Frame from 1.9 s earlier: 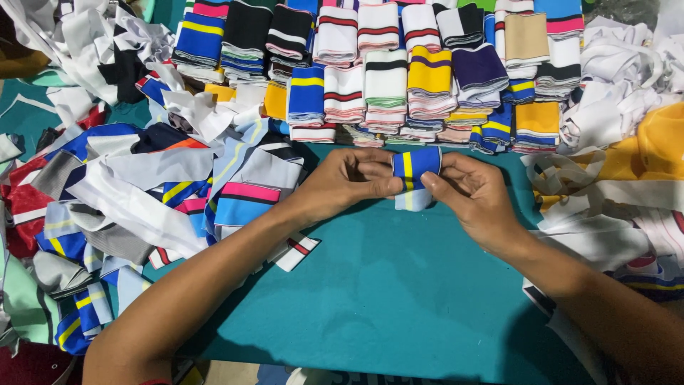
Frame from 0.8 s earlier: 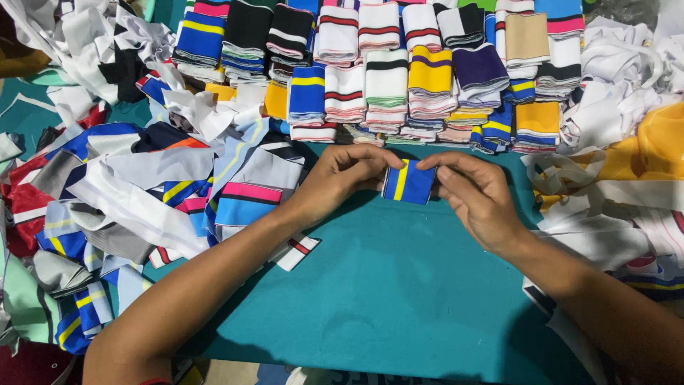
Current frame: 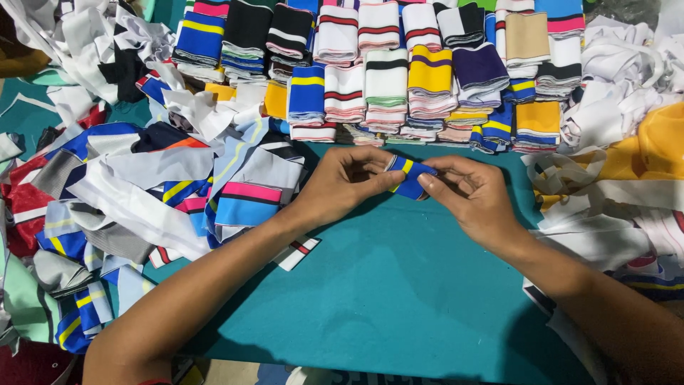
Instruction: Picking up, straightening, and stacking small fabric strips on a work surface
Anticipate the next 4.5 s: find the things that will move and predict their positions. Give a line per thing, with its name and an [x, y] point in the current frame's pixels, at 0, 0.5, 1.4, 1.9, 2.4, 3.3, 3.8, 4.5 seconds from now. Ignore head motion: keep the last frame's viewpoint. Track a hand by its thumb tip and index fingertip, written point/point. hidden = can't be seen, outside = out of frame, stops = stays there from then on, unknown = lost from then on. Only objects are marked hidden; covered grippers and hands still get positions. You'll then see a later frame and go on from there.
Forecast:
blue fabric strip with yellow stripe: [410, 178] [313, 103] [313, 79] [318, 73] [304, 86] stops
navy and pale grey fabric strip: [265, 168] [265, 168] [265, 168] [265, 168] [265, 168] [314, 184] [366, 188] [312, 174]
pink, black and blue striped fabric strip: [247, 203] [247, 203] [247, 203] [247, 203] [247, 203] [264, 224] [268, 218] [258, 217]
left hand: [403, 177]/[406, 163] [314, 93]/[325, 80] [327, 72]/[311, 46] [345, 132]/[321, 74] [281, 206]/[278, 164] [370, 200]/[392, 174] [319, 190]/[327, 168] [375, 228]/[365, 200]
right hand: [421, 182]/[418, 169] [424, 185]/[409, 178] [418, 191]/[404, 182] [416, 190]/[402, 184] [410, 199]/[397, 189] [435, 196]/[425, 175] [487, 166]/[481, 192] [383, 203]/[363, 185]

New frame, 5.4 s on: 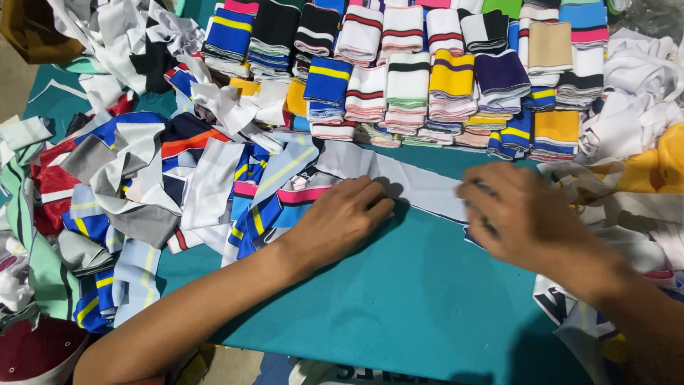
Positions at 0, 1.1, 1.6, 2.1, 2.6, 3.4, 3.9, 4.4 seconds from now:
navy and pale grey fabric strip: [411, 186] [435, 189] [445, 210] [477, 212] [477, 210] [464, 216] [451, 217] [449, 218]
left hand: [384, 211]/[384, 208] [357, 183]/[367, 169] [368, 176]/[373, 175] [429, 239]/[441, 198] [432, 267]/[431, 221] [444, 191]/[451, 190] [425, 178]/[443, 140] [422, 176]/[436, 129]
right hand: [473, 209]/[460, 197] [450, 243]/[454, 217] [451, 191]/[451, 182] [477, 172]/[502, 148] [491, 155]/[511, 140] [465, 168]/[467, 140] [472, 245]/[486, 216] [484, 270]/[480, 228]

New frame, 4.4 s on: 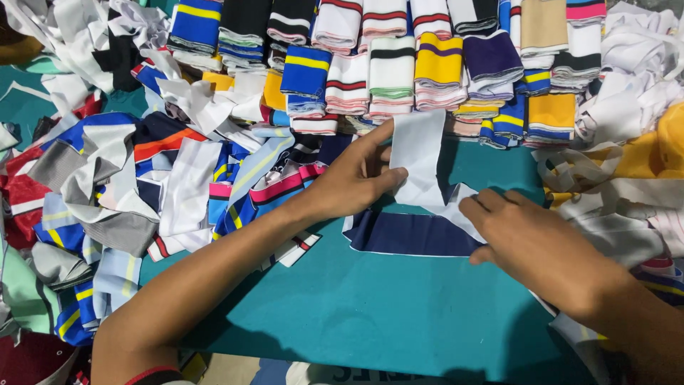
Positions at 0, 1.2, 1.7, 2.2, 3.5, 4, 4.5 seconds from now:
navy and pale grey fabric strip: [438, 217] [399, 227] stops
left hand: [408, 174]/[421, 123] [421, 215]/[445, 146] [413, 161]/[421, 140] [415, 160]/[427, 151] [416, 158]/[420, 149] [413, 156]/[418, 147] [416, 162]/[417, 148]
right hand: [477, 266]/[472, 224] [436, 160]/[432, 146] [441, 159]/[435, 144] [462, 156]/[453, 144] [448, 154]/[444, 152] [452, 151]/[445, 152] [452, 148]/[446, 152]

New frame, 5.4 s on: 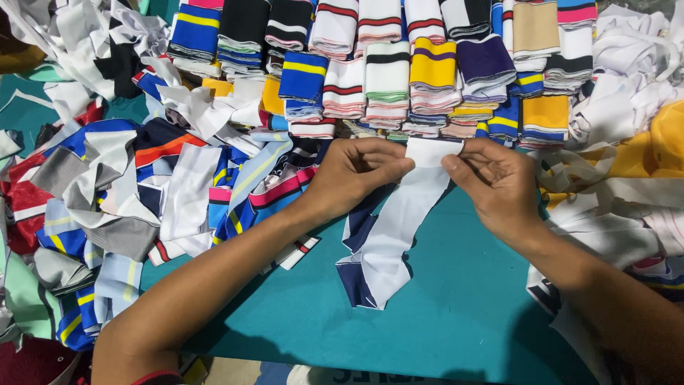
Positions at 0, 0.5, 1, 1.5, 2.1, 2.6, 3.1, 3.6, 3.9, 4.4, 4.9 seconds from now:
left hand: [410, 167]/[413, 151] [410, 165]/[414, 148] [409, 166]/[413, 147] [405, 182]/[424, 177] [425, 186]/[430, 141] [408, 166]/[411, 148] [410, 166]/[411, 146] [407, 158]/[409, 142] [412, 165]/[414, 150] [411, 168]/[413, 153] [408, 162]/[410, 147]
right hand: [449, 162]/[445, 154] [441, 163]/[439, 152] [445, 163]/[443, 147] [461, 170]/[448, 173] [439, 181]/[446, 163] [439, 176]/[446, 139] [438, 171]/[440, 161] [440, 170]/[441, 162] [453, 164]/[442, 161] [439, 167]/[437, 147] [430, 176]/[430, 165]

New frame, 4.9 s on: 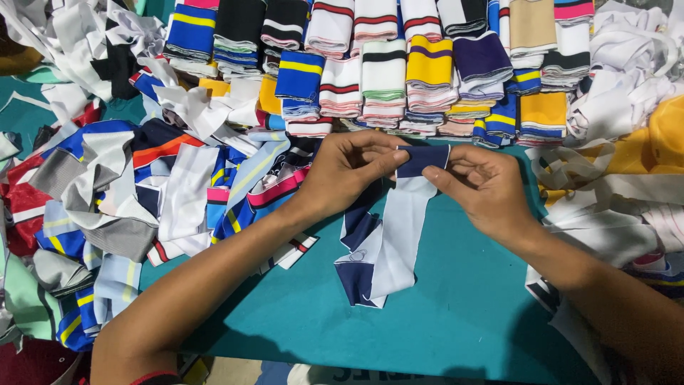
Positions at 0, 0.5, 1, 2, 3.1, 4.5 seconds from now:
left hand: [404, 160]/[406, 145] [413, 182]/[416, 162] [413, 168]/[415, 153] [393, 165]/[405, 158] [410, 170]/[414, 148] [405, 171]/[403, 128]
right hand: [427, 174]/[426, 163] [440, 170]/[440, 158] [433, 169]/[433, 156] [445, 164]/[441, 157] [435, 169]/[436, 157] [429, 170]/[424, 158]

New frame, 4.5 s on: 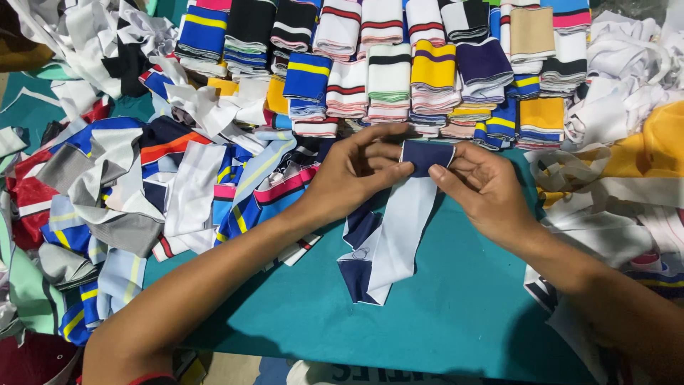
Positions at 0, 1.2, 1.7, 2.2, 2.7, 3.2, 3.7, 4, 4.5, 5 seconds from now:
left hand: [410, 170]/[408, 129] [399, 182]/[406, 163] [404, 185]/[415, 176] [406, 188]/[410, 167] [404, 187]/[413, 166] [403, 188]/[416, 164] [411, 191]/[413, 174] [404, 182]/[407, 165] [394, 171]/[412, 166] [404, 180]/[403, 141]
right hand: [432, 169]/[427, 158] [435, 186]/[431, 170] [447, 184]/[435, 189] [450, 190]/[436, 149] [448, 185]/[441, 137] [426, 197]/[415, 171] [430, 189]/[425, 177] [427, 185]/[420, 171] [443, 182]/[426, 174] [417, 225]/[417, 182]

